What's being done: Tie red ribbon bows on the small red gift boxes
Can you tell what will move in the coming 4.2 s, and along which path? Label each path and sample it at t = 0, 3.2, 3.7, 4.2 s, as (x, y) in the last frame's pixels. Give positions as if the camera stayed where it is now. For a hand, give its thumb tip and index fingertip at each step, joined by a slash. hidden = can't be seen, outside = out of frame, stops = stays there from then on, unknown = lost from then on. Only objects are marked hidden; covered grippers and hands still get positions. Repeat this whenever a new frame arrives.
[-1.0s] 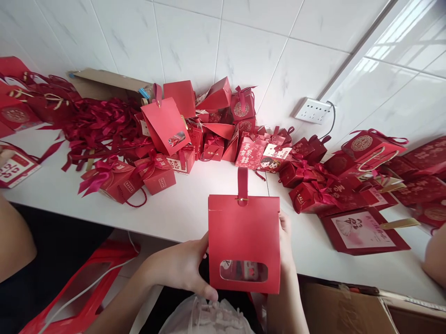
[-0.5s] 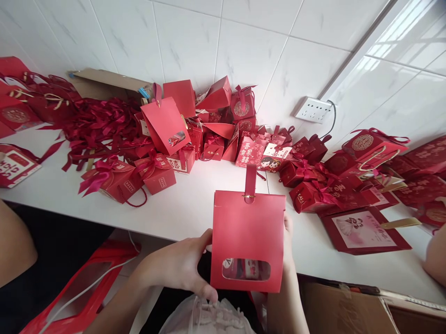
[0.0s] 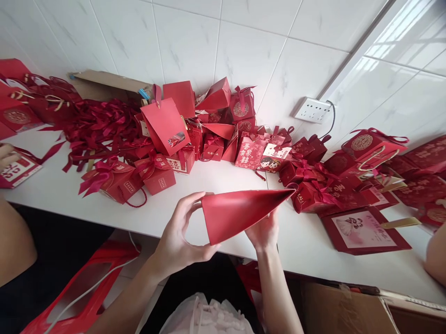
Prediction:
red gift box with window and strap: (166, 127) (166, 127) (166, 127) (207, 137)
left hand: (216, 236)/(201, 191) (271, 263)/(285, 249) (167, 156)/(158, 143) (193, 135)/(191, 132)

